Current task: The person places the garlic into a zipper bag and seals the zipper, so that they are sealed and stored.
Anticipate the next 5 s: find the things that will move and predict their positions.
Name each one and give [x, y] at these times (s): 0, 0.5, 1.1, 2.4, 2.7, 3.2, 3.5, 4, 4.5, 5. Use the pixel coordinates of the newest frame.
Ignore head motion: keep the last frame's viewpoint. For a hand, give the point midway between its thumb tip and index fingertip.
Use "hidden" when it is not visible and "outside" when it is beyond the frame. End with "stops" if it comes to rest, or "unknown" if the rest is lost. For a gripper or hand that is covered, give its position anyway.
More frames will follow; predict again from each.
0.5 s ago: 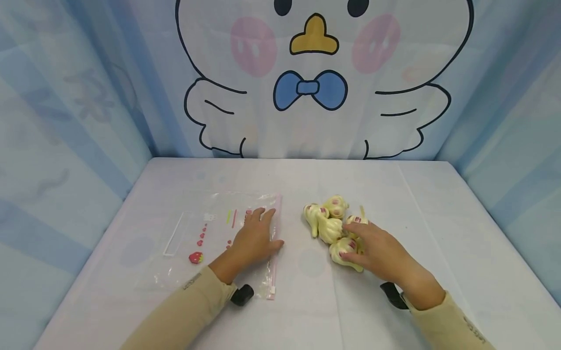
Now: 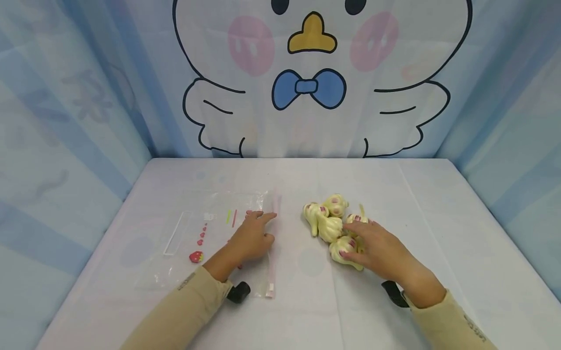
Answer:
clear zipper bag with pink print: [221, 241] [221, 239] [221, 236] [232, 232] stops
left hand: [273, 224] [270, 223] [271, 221] [282, 228] [283, 227] [280, 228] [278, 221] [267, 212] [255, 222] [257, 230]
right hand: [344, 240] [341, 245] [340, 245] [285, 226] [288, 225] [286, 225] [283, 225] [284, 231] [290, 226] [288, 226]

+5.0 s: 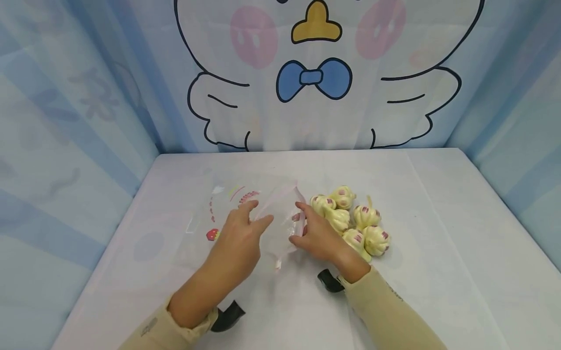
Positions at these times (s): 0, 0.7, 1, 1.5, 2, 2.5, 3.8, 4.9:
garlic bulb with purple marks: [353, 240] [353, 240] [353, 240] [353, 240] [353, 240] [353, 240] [343, 249] [333, 233]
left hand: [264, 222] [261, 216] [271, 216] [269, 216] [272, 217] [274, 217] stops
right hand: [295, 219] [292, 221] [294, 221] [294, 220] [305, 215] [333, 220] [349, 251] [337, 233]

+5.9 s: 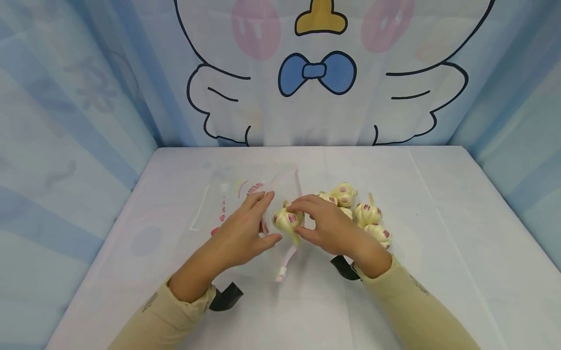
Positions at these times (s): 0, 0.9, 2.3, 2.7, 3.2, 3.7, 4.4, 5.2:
garlic bulb with purple marks: [346, 214] [346, 214] [346, 214] [346, 214] [346, 214] [346, 214] [334, 221] [336, 223]
right hand: [293, 219] [290, 212] [293, 213] [296, 212] [312, 210] [333, 208] [328, 208] [333, 208]

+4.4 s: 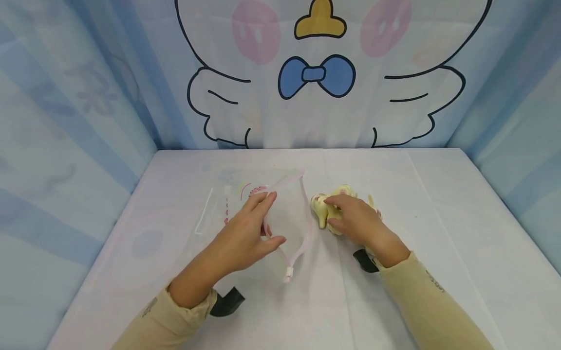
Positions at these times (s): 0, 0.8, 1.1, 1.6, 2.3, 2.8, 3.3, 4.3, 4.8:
garlic bulb with purple marks: [335, 223] [337, 225] [337, 226] [338, 228] [332, 211] [322, 212] [316, 211] [287, 225] [283, 222]
right hand: [328, 210] [333, 210] [333, 211] [337, 218] [348, 211] [341, 215] [335, 218] [308, 227] [300, 226]

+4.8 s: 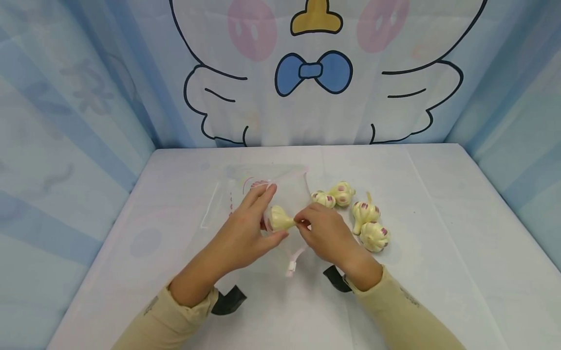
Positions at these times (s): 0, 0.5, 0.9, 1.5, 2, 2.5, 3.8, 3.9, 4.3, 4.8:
garlic bulb with purple marks: [323, 200] [323, 200] [323, 200] [323, 200] [323, 200] [323, 200] [319, 212] [319, 212] [320, 213] [323, 205]
right hand: [298, 223] [295, 218] [294, 218] [281, 223] [285, 220] [320, 201] [322, 209] [321, 210] [323, 211] [327, 206]

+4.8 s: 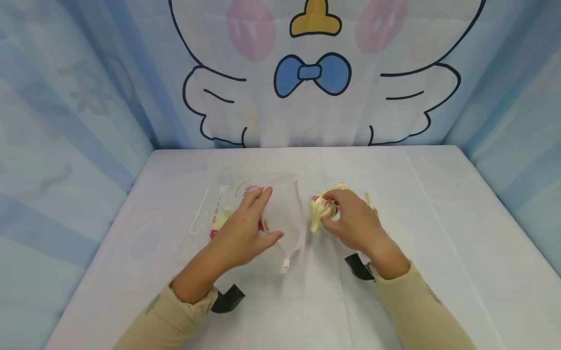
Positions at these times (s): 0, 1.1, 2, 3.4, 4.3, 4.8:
garlic bulb with purple marks: [322, 207] [298, 220] [284, 227] [279, 225] stops
right hand: [326, 208] [300, 220] [301, 219] [296, 226] [290, 224] [290, 223]

